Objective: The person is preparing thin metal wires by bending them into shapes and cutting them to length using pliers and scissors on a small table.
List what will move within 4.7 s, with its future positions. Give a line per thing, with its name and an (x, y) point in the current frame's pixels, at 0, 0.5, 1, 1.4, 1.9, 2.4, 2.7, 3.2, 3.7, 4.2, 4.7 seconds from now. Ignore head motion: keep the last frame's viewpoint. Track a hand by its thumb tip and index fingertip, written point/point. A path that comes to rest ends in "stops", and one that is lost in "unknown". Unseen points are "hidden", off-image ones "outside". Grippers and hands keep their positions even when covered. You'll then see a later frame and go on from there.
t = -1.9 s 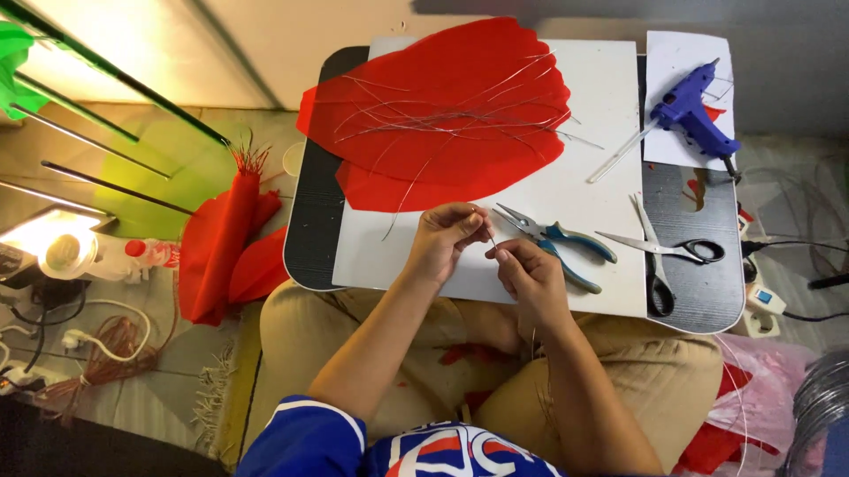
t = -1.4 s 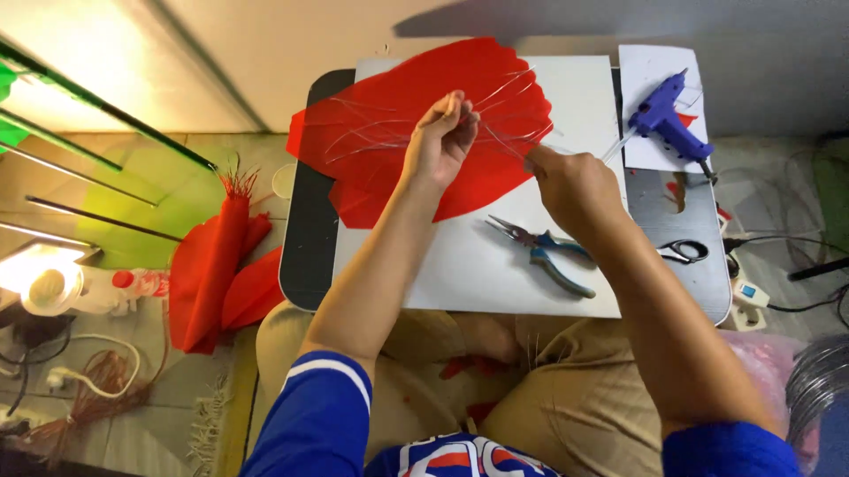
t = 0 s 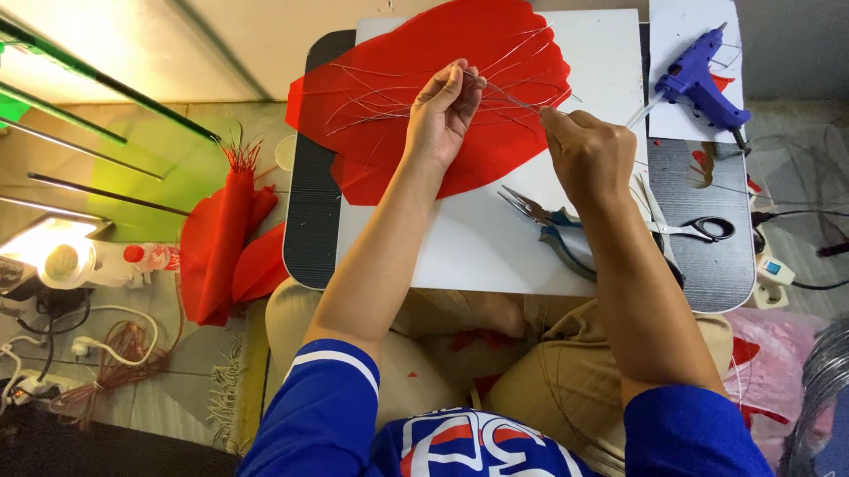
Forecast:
long thin metal wire: (512, 97) (509, 99) (511, 100) (516, 103) (512, 107) (508, 104) (515, 102) (500, 95) (496, 77) (502, 78) (506, 82)
left hand: (454, 73)/(459, 66) (454, 72)/(455, 69) (457, 73)/(460, 67) (468, 85)/(470, 77) (464, 83)/(468, 78) (459, 79)/(460, 72) (464, 75)/(464, 71) (470, 79)/(471, 75) (464, 66)/(465, 65) (468, 72)/(471, 74) (482, 80)/(487, 72)
right hand: (554, 112)/(546, 116) (546, 114)/(542, 120) (550, 110)/(546, 122) (550, 112)/(544, 123) (548, 111)/(540, 129) (539, 108)/(536, 113) (549, 105)/(542, 113) (513, 102)/(522, 88) (504, 85)/(514, 82) (530, 82)/(523, 83) (526, 85)/(520, 86)

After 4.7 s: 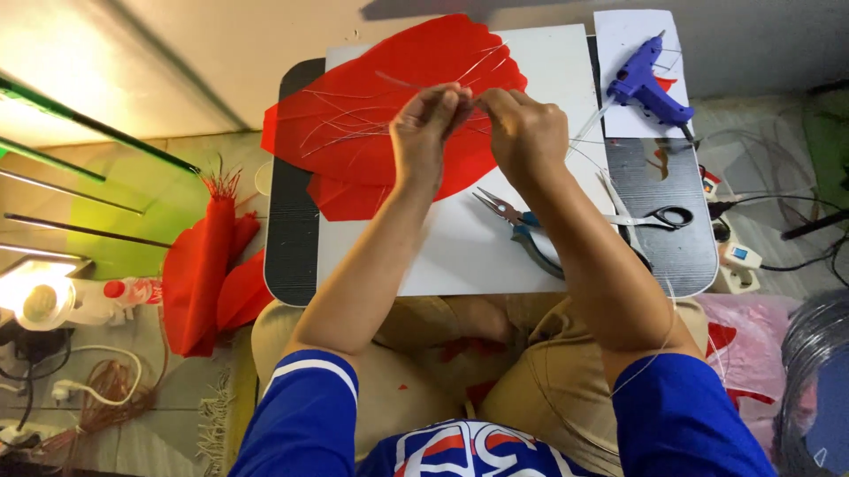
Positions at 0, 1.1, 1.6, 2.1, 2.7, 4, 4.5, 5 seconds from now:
long thin metal wire: (474, 98) (459, 105) (438, 137) (467, 229) (465, 224) (480, 193) (459, 176) (436, 150)
left hand: (451, 97)/(455, 89) (387, 81)/(399, 79) (362, 84)/(374, 82) (435, 299)/(438, 253) (466, 224)/(478, 201) (482, 198)/(488, 201) (449, 183)/(462, 184) (427, 162)/(438, 157)
right hand: (492, 100)/(486, 102) (495, 116)/(499, 123) (495, 174)/(480, 156) (559, 175)/(526, 185) (502, 221)/(497, 230) (511, 169)/(508, 183) (596, 147)/(650, 87) (531, 238)/(553, 212)

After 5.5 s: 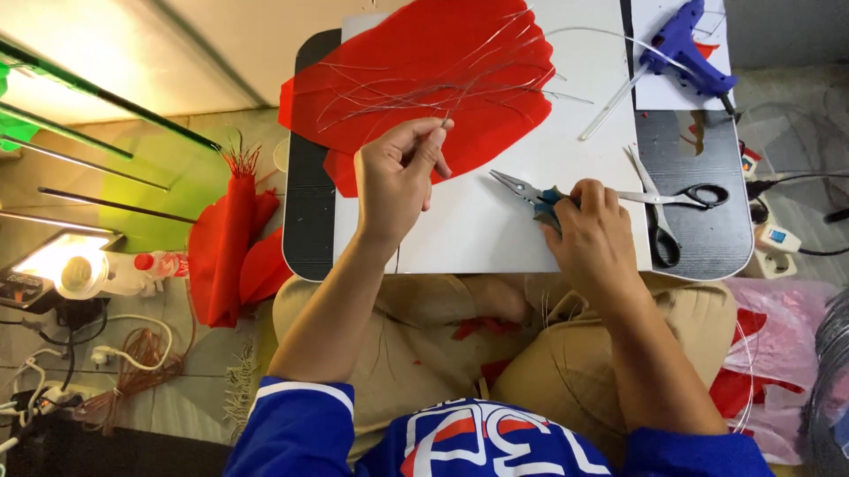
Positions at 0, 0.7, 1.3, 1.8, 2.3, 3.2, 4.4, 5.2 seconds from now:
blue-handled needle-nose pliers: (545, 203) (547, 183) (533, 174) (530, 178) (528, 171) (520, 158) (527, 134) (527, 171)
long thin metal wire: (448, 118) (474, 128) (509, 156) (505, 159) (502, 157) (495, 141) (507, 118) (534, 33)
left hand: (436, 131)/(449, 123) (461, 145)/(475, 138) (501, 171)/(514, 167) (499, 172)/(509, 166) (494, 163)/(503, 160) (486, 151)/(498, 141) (502, 123)/(510, 116) (531, 29)/(537, 31)
right hand: (547, 226)/(563, 219) (566, 198)/(560, 216) (555, 192)/(541, 206) (550, 192)/(538, 212) (548, 180)/(539, 199) (533, 171)/(531, 188) (514, 153)/(515, 151) (528, 186)/(533, 185)

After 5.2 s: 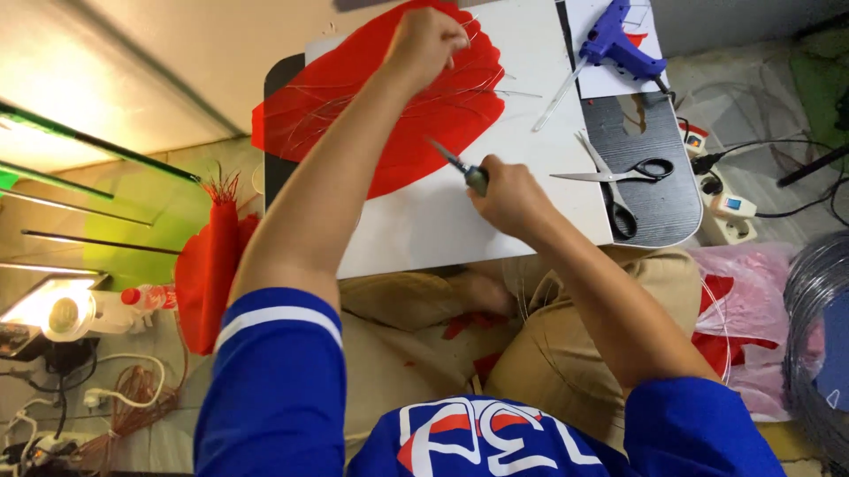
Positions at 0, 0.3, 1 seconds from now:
long thin metal wire: (464, 46) (447, 74) (400, 147)
left hand: (461, 44)/(467, 45) (512, 60)/(504, 67) (411, 149)/(433, 153)
right hand: (475, 188)/(481, 187) (472, 198)/(483, 186) (465, 202)/(482, 177)

